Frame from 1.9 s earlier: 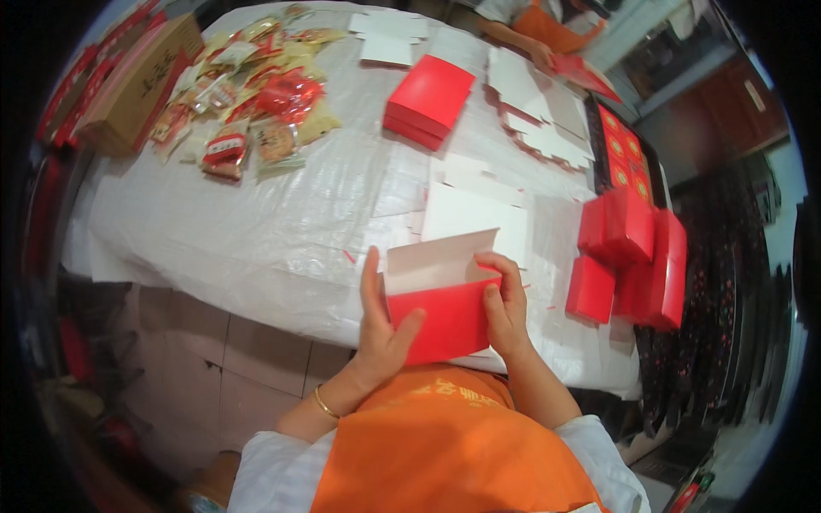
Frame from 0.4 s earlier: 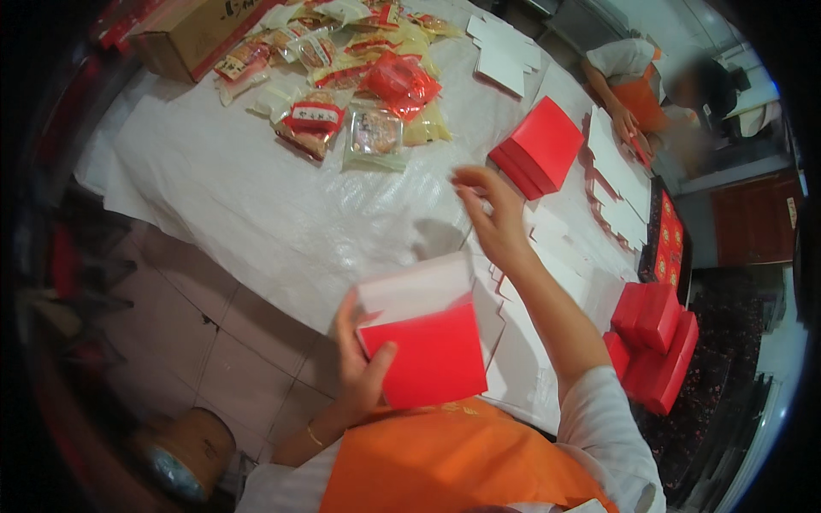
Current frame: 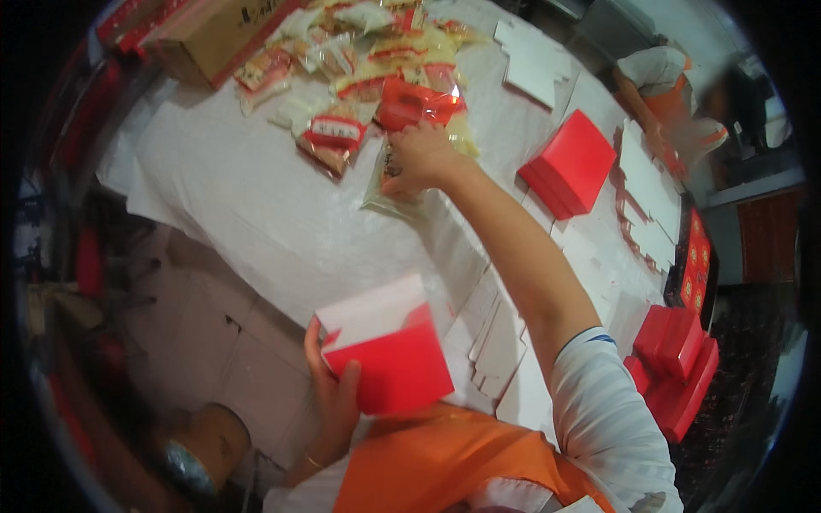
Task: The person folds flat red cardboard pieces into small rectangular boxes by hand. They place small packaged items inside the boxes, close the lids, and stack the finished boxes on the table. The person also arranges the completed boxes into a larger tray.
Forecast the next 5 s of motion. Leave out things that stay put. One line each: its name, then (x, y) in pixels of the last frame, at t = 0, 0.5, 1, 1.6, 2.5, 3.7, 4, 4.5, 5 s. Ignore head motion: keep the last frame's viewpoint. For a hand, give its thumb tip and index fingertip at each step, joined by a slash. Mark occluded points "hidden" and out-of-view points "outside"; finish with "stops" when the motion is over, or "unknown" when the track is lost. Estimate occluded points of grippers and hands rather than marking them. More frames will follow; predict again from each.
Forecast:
red cardboard box: (387, 359) (500, 399) (529, 460) (563, 473) (560, 485) (571, 488) stops
pale green clear mooncake packet: (395, 183) (532, 349) (545, 399) (553, 435) (538, 453) hidden hidden hidden hidden
left hand: (357, 365)/(315, 320) (450, 376)/(441, 315) (494, 427)/(500, 375) (518, 439)/(521, 426) (512, 454)/(512, 455) (531, 451)/(548, 436) (533, 445)/(549, 439) (526, 447)/(545, 441) (525, 452)/(544, 447)
right hand: (395, 184)/(401, 143) (543, 361)/(562, 313) (525, 426)/(532, 406) (579, 443)/(576, 430) (580, 455)/(561, 443) (579, 454)/(574, 441) (571, 456)/(572, 446) (572, 456)/(565, 445) (562, 463)/(562, 449)

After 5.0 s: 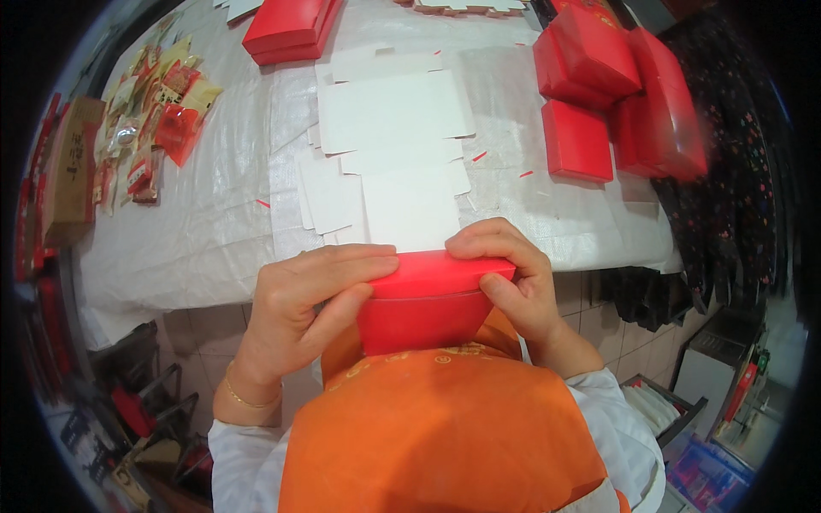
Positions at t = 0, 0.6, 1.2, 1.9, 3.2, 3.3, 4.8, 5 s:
red cardboard box: (427, 300) (435, 306) (427, 286) (557, 166) (591, 131) stops
red mooncake packet: (177, 132) (177, 132) (177, 132) (177, 132) (225, 130) (232, 132) (262, 138) (262, 138)
left hand: (350, 287)/(385, 266) (383, 308)/(401, 282) (395, 286)/(368, 230) (389, 230)/(351, 167) (252, 148)/(229, 119) (260, 148)/(238, 117) (352, 160)/(321, 130) (354, 164)/(323, 134)
right hand: (485, 277)/(457, 256) (492, 307)/(448, 283) (466, 273)/(482, 210) (588, 176)/(593, 156) (452, 160)/(438, 126) (455, 160)/(442, 126) (379, 68)/(365, 50) (371, 70)/(359, 59)

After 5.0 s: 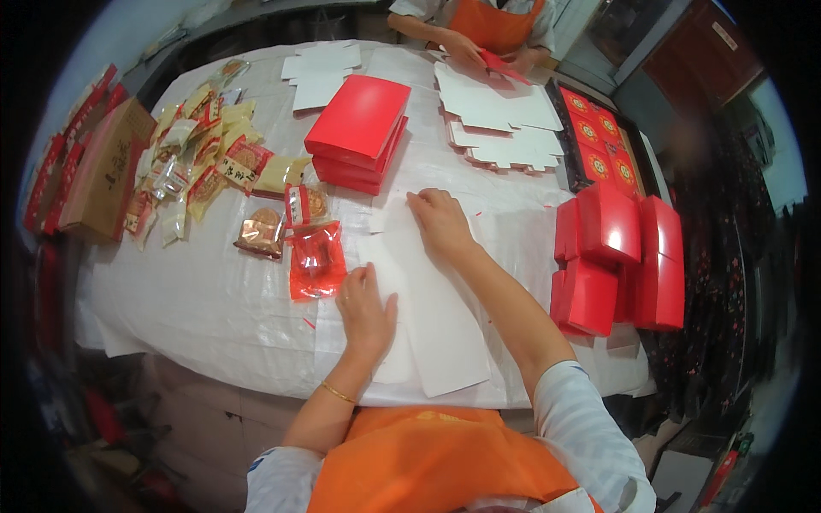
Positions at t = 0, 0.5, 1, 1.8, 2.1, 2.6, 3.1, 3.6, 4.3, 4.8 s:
red and white folding cardboard box: (427, 282) (429, 289) (433, 305) (425, 329) (427, 327) (434, 289) (430, 321) (430, 326) (432, 346) (421, 388)
left hand: (389, 298)/(368, 267) (388, 302)/(377, 268) (376, 341)/(407, 325) (398, 350)/(416, 332) (408, 341)/(415, 324) (409, 318)/(406, 299) (412, 323)/(412, 300) (409, 321)/(412, 318) (417, 339)/(417, 316) (400, 378)/(397, 360)
right hand: (418, 213)/(410, 199) (433, 212)/(436, 210) (464, 243)/(464, 215) (461, 265)/(457, 251) (472, 264)/(459, 240) (467, 290)/(474, 261) (457, 317)/(454, 306) (461, 318)/(459, 317) (431, 270)/(432, 266) (417, 338)/(411, 333)

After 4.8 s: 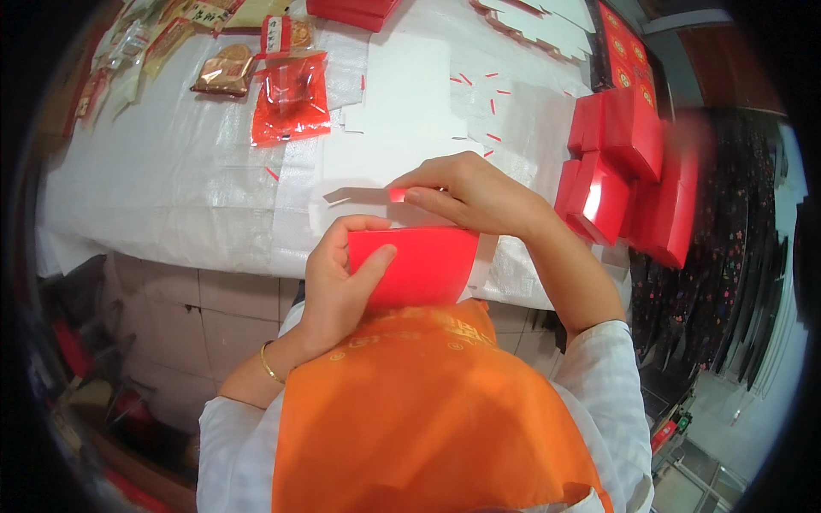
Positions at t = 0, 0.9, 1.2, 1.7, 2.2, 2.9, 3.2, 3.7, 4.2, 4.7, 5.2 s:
red and white folding cardboard box: (413, 260) (404, 266) (404, 266) (408, 265) (404, 263) (410, 263) (410, 265) (407, 265) (408, 269) (405, 205) (430, 249)
left hand: (386, 247)/(382, 223) (379, 257)/(376, 233) (379, 256)/(379, 234) (359, 242)/(386, 249) (349, 233)/(383, 245) (353, 238)/(382, 238) (351, 237)/(378, 249) (351, 231)/(381, 242) (351, 234)/(383, 241) (315, 199)/(282, 154) (362, 196)/(367, 210)
right hand: (412, 195)/(403, 191) (419, 220)/(400, 212) (423, 228)/(410, 221) (423, 224)/(421, 227) (422, 228)/(413, 228) (424, 234)/(408, 231) (426, 239)/(407, 237) (431, 238)/(422, 232) (432, 242)/(428, 239) (449, 193)/(444, 115) (491, 191)/(470, 200)

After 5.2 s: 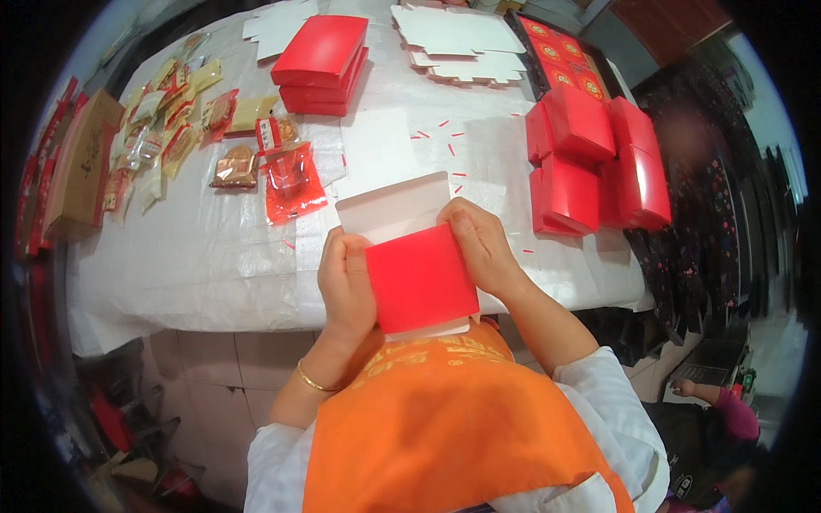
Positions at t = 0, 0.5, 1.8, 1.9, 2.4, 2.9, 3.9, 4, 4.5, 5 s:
red mooncake packet: (294, 183) (294, 183) (294, 183) (294, 183) (294, 183) (294, 183) (287, 185) (285, 182) (289, 196) (374, 245)
red and white folding cardboard box: (418, 272) (419, 283) (438, 289) (438, 289) (443, 290) (400, 212) (293, 305) (297, 303) (338, 297) (393, 301)
left hand: (357, 242)/(365, 253) (343, 225)/(354, 265) (399, 243)/(412, 238) (400, 245)/(414, 238) (407, 252)/(417, 225) (386, 249)/(365, 219) (262, 314)/(249, 304) (266, 310)/(253, 300) (306, 296)/(293, 279) (363, 290)/(338, 255)
right hand: (450, 213)/(442, 227) (460, 219)/(458, 233) (471, 243)/(451, 237) (473, 245)/(452, 239) (471, 258)/(454, 242) (440, 234)/(445, 209) (300, 198)/(276, 163) (297, 192)/(271, 166) (305, 186)/(277, 164) (377, 245)/(366, 216)

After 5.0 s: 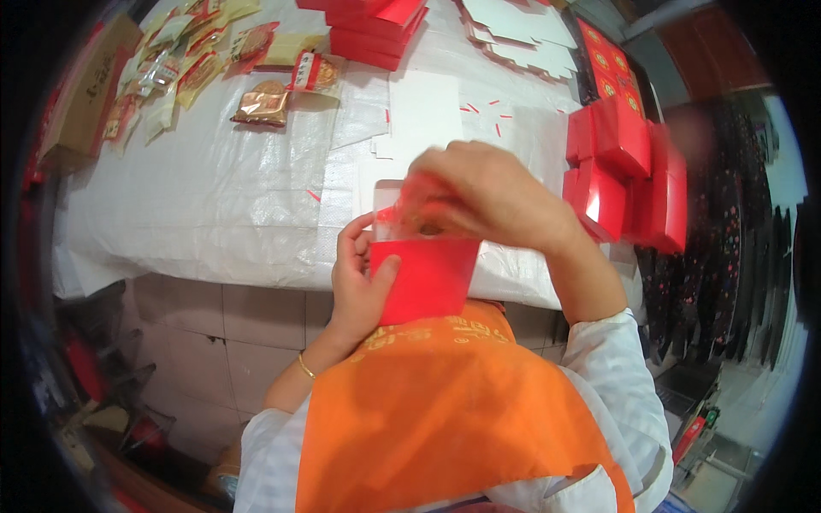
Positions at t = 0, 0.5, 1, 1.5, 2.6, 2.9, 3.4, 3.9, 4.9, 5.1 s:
red mooncake packet: (426, 214) (447, 230) (470, 247) (487, 264) (468, 271) (467, 272) (466, 282) (470, 252) hidden hidden
red and white folding cardboard box: (423, 274) (436, 266) (455, 270) (467, 276) (450, 284) (448, 284) (450, 289) (454, 276) stops
left hand: (393, 259)/(370, 216) (407, 258)/(376, 203) (415, 254)/(420, 225) (430, 254)/(426, 255) (413, 297)/(396, 280) (398, 279)/(388, 269) (404, 278)/(404, 260) (400, 246)/(412, 218) (399, 242)/(422, 233) (399, 249)/(422, 241)
right hand: (429, 215)/(424, 181) (482, 212)/(491, 183) (502, 245)/(491, 236) (513, 259)/(507, 254) (513, 244)/(489, 247) (516, 247)/(491, 253) (516, 258)/(492, 261) (524, 245)/(482, 228) (498, 255)/(481, 240) (499, 261)/(479, 245)

